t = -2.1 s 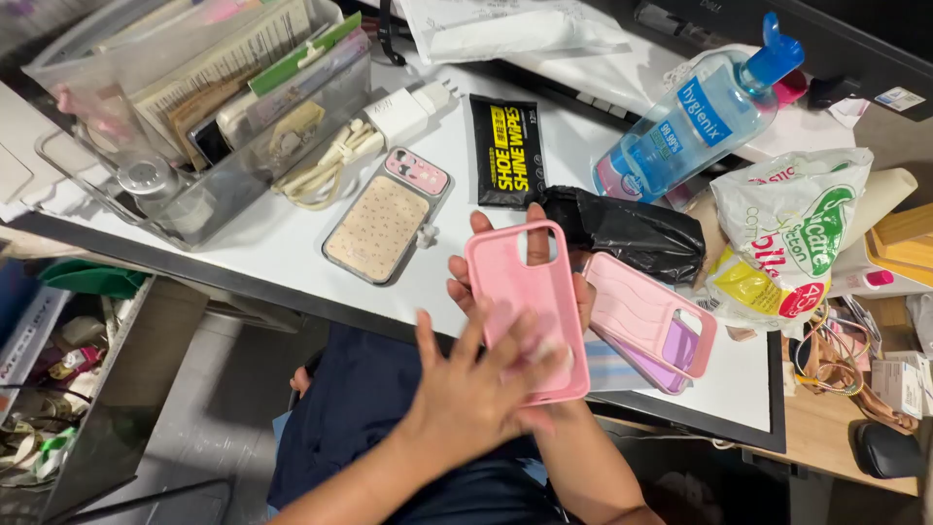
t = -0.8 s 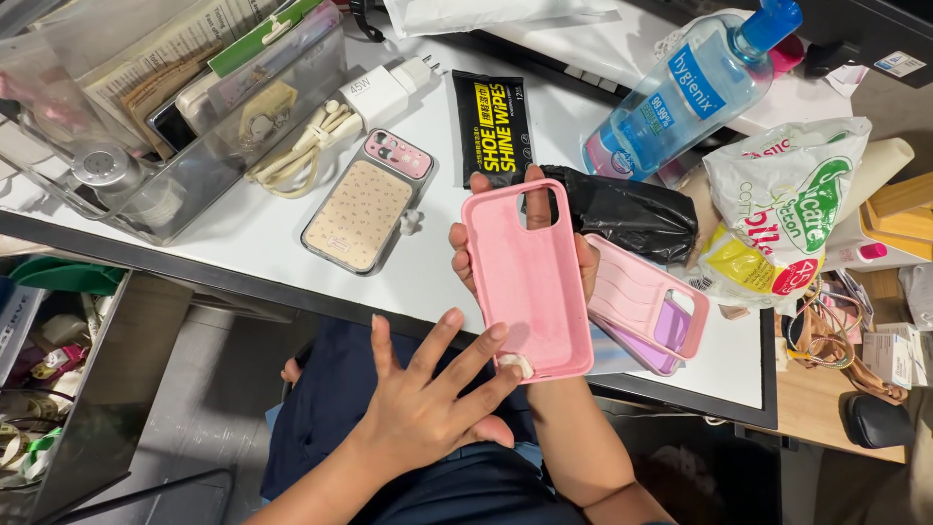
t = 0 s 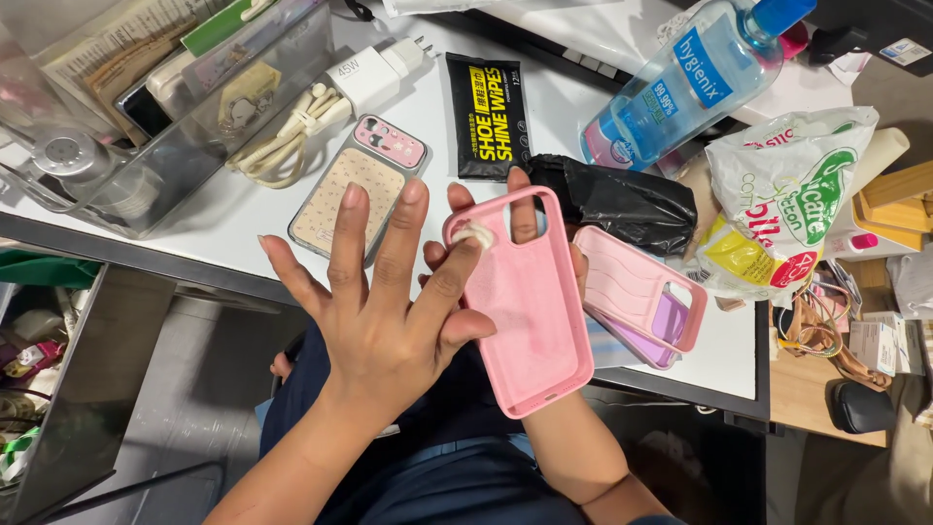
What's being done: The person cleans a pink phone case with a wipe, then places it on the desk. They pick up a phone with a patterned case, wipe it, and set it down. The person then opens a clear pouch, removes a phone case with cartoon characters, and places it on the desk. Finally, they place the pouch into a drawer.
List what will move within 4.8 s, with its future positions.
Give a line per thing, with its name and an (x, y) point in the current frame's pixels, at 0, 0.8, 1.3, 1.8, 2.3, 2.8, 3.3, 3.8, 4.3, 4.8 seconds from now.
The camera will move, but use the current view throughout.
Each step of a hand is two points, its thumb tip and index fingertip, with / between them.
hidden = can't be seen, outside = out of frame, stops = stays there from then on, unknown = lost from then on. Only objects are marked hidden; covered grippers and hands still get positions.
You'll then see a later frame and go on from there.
pink silicone phone case: (520, 300) (526, 288) (520, 283) (511, 285) (496, 300) (491, 308) (482, 314) (476, 320) (481, 314) (470, 334)
small white wipe wad: (471, 236) (506, 367) (562, 366) (545, 320) (485, 235) (458, 228) (496, 235) (446, 236) (452, 268) (424, 225)
left hand: (491, 318)/(473, 235) (526, 429)/(505, 370) (571, 439)/(565, 369) (546, 383)/(552, 326) (495, 295)/(480, 233) (494, 298)/(448, 221) (497, 297)/(487, 229) (449, 246)/(432, 232) (454, 272)/(437, 268) (415, 226)/(405, 222)
right hand: (578, 250)/(522, 183) (591, 243)/(540, 173) (586, 251)/(548, 173) (575, 245)/(538, 169) (550, 264)/(510, 181) (547, 286)/(520, 189) (534, 291)/(514, 194) (525, 300)/(514, 197) (517, 307)/(521, 198) (500, 302)/(475, 213)

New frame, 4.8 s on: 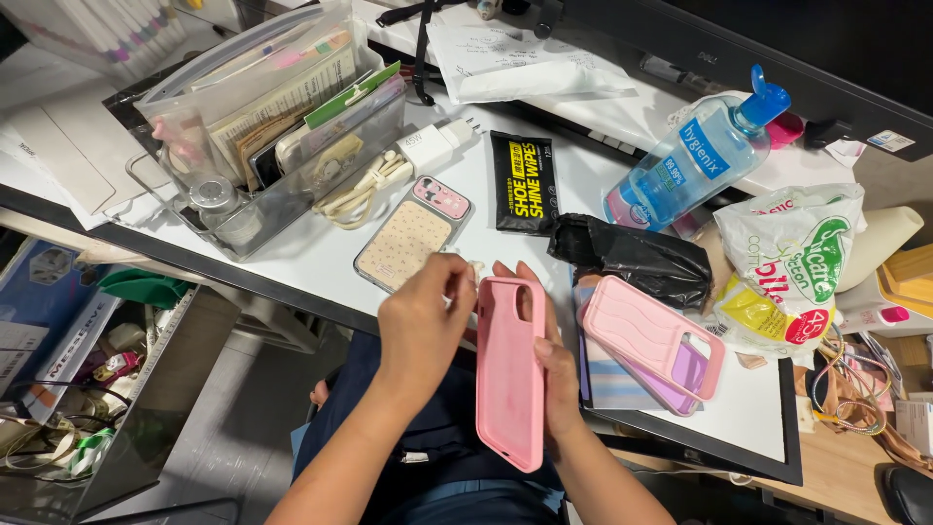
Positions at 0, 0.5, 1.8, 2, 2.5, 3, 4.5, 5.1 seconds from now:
pink silicone phone case: (510, 370) (509, 375) (523, 367) (524, 355) (527, 345) (494, 289) hidden hidden
small white wipe wad: (475, 273) (487, 286) (481, 293) (488, 287) (441, 292) (398, 297) (492, 303) (502, 282)
beige patterned cartoon phone case: (413, 236) (413, 236) (413, 236) (413, 236) (413, 236) (413, 236) (487, 276) (484, 312)
left hand: (468, 273)/(460, 269) (490, 288)/(479, 282) (474, 293)/(476, 270) (480, 301)/(476, 291) (497, 342)/(499, 323) (392, 305)/(395, 302) (487, 313)/(475, 301) (492, 286)/(474, 284)
right hand: (539, 340)/(518, 266) (528, 336)/(515, 269) (546, 320)/(510, 272) (568, 313)/(519, 264) (561, 318)/(533, 255) (469, 281)/(490, 222) (537, 279)/(510, 239) (504, 338)/(515, 288)

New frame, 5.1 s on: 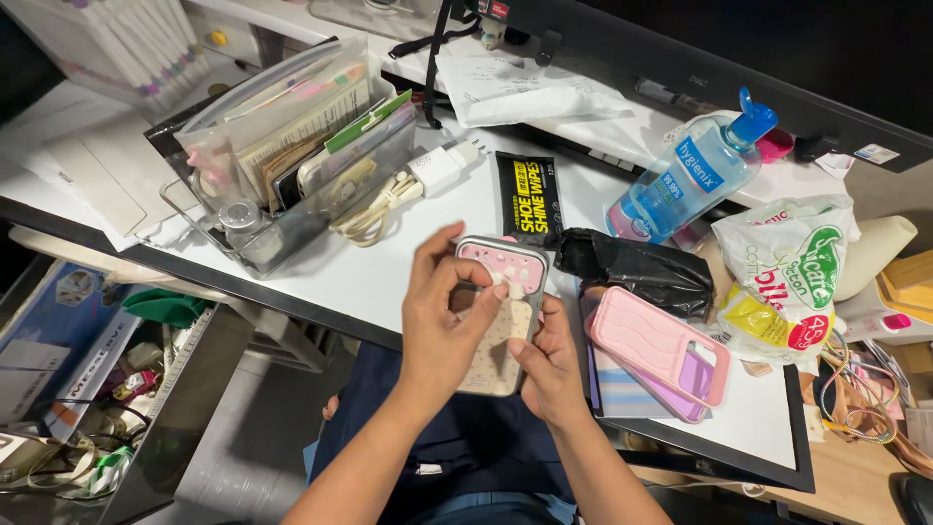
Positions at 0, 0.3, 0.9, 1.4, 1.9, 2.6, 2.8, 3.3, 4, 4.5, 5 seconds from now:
small white wipe wad: (509, 287) (485, 281) (513, 303) (519, 302) (497, 327) (502, 313) (507, 307) (521, 346) (531, 347) (538, 277) (555, 320)
beige patterned cartoon phone case: (493, 316) (501, 336) (499, 342) (497, 345) (522, 327) (542, 300) (552, 292) (568, 281) (587, 278) (525, 328) (543, 317)
left hand: (499, 291)/(483, 289) (486, 284)/(472, 287) (499, 308)/(483, 301) (509, 306)/(497, 296) (493, 328)/(482, 320) (504, 319)/(491, 311) (499, 319)/(488, 314) (516, 334)/(504, 327) (519, 353)/(510, 348) (533, 307)/(530, 295) (535, 330)/(541, 314)
right hand: (512, 343)/(522, 296) (516, 343)/(520, 296) (507, 353)/(517, 298) (503, 359)/(520, 300) (558, 328)/(545, 278) (582, 301)/(571, 254) (598, 296)/(588, 251) (625, 284)/(613, 245) (606, 297)/(615, 245) (579, 321)/(525, 277) (596, 308)/(551, 261)

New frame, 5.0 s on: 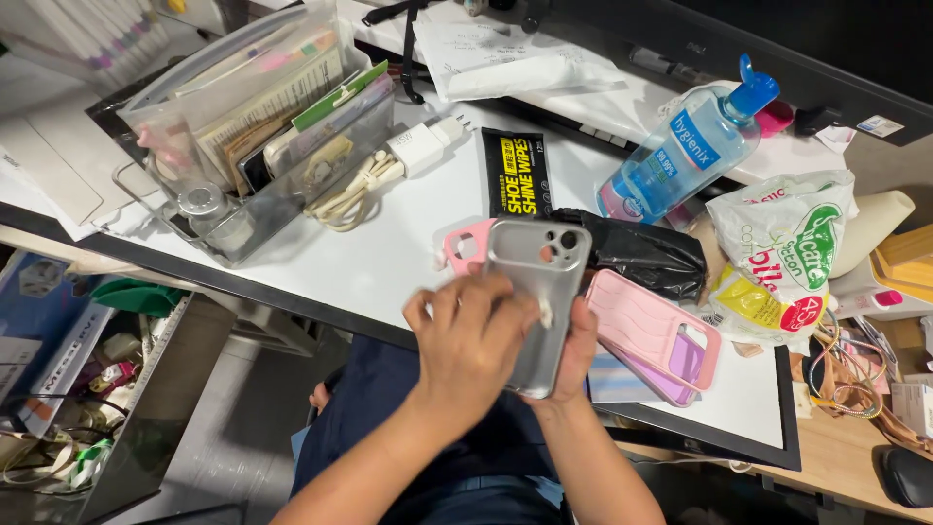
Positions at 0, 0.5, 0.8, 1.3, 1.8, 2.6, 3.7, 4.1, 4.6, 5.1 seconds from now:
pink silicone phone case: (471, 252) (471, 252) (471, 252) (471, 252) (471, 252) (471, 252) (508, 261) (521, 267) (521, 256) (387, 224)
small white wipe wad: (544, 311) (533, 329) (504, 256) (507, 265) (510, 275) (387, 223) (380, 252) (380, 252) (380, 252) hidden
beige patterned cartoon phone case: (531, 306) (550, 292) (522, 306) (493, 329) (496, 333) (551, 273) (492, 267) (517, 282) (529, 273) (393, 222)
left hand: (522, 320)/(529, 304) (522, 328)/(517, 317) (489, 266)/(483, 259) (476, 251)/(465, 248) (504, 289)/(494, 278) (380, 217)/(382, 212) (468, 297)/(436, 208) (501, 317)/(483, 232) (503, 313)/(487, 244) (392, 254)/(341, 182)
right hand: (587, 296)/(540, 245) (608, 292)/(531, 241) (569, 299)/(510, 265) (539, 324)/(502, 284) (537, 319)/(498, 283) (536, 278)/(565, 211) (474, 311)/(506, 249) (512, 316)/(563, 247) (535, 291)/(548, 258) (602, 341)/(624, 277)

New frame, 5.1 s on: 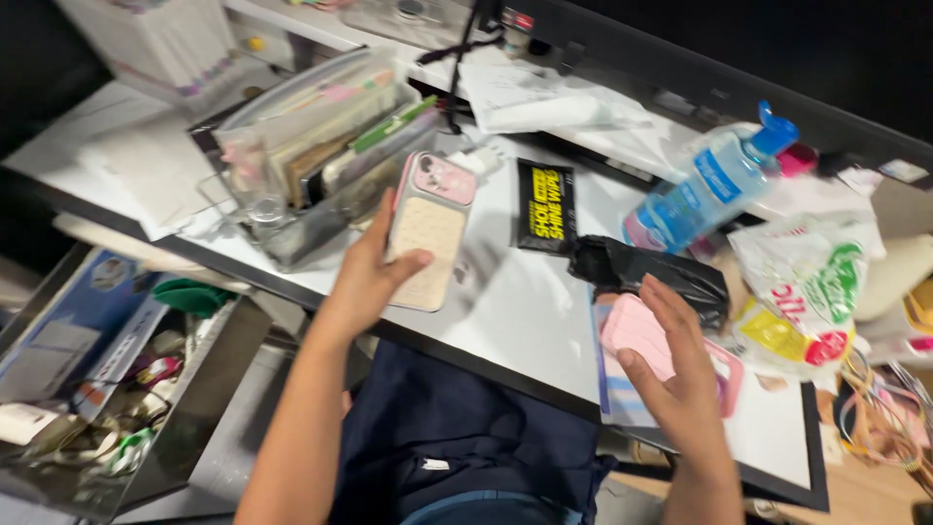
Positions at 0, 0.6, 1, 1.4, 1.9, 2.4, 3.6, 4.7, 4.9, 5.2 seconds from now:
pink silicone phone case: (424, 233) (407, 259) stops
beige patterned cartoon phone case: (429, 232) (414, 255) stops
light pink wavy phone case: (663, 350) (643, 361) (610, 362) (642, 344) (554, 265) (585, 300) (479, 287) hidden hidden hidden
purple phone case with ring: (686, 395) (697, 393) (625, 342) (636, 374) (607, 354) (632, 350) (484, 284) (415, 238) stops
left hand: (427, 259)/(387, 193) (514, 308)/(522, 267) (540, 359)/(572, 348) (559, 354)/(604, 343) (525, 311)/(524, 281) (557, 369)/(582, 330) (481, 326)/(465, 295) (233, 200)/(192, 175) (194, 120)/(133, 78) (205, 74)/(180, 43)
right hand: (620, 352)/(644, 293) (648, 412)/(679, 337) (631, 417)/(660, 337) (644, 421)/(688, 340) (606, 382)/(629, 321) (660, 329)/(662, 321) (498, 330)/(513, 278) (354, 203)/(342, 178) (362, 234)/(352, 214) (362, 217)/(360, 203)

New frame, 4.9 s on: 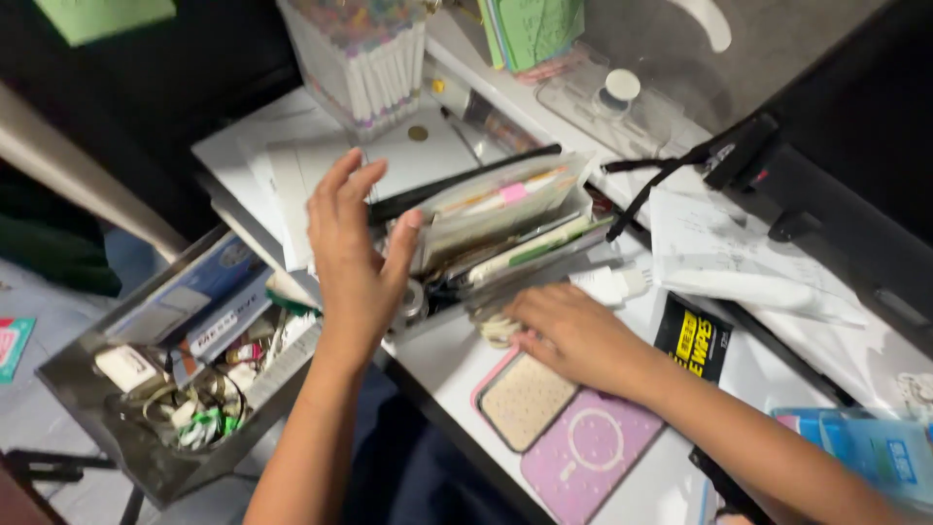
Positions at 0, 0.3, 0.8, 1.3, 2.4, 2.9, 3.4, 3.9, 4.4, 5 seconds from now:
black printed plastic pouch: (459, 181) (459, 181) (471, 127) (449, 150) (504, 95) (533, 96) (542, 145) (382, 76) (388, 45) (573, 129)
clear zip pouch with papers: (493, 211) (493, 211) (477, 167) (470, 224) (495, 245) (495, 245) (495, 245) (464, 227) (464, 250) (484, 268)
left hand: (413, 220)/(378, 175) (430, 169)/(419, 137) (413, 203)/(430, 171) (402, 195)/(399, 168) (431, 172)/(390, 91) (472, 242)/(457, 153) (440, 194)/(463, 185) (317, 148)/(290, 134) (330, 34)/outside (533, 160)/(542, 114)
right hand: (516, 348)/(509, 320) (515, 321)/(513, 302) (525, 184)/(515, 158) (524, 240)/(504, 209) (553, 156)/(547, 176) (572, 147)/(569, 144) (590, 135)/(576, 158) (480, 206)/(478, 163) (511, 241)/(496, 198) (517, 262)/(503, 240)

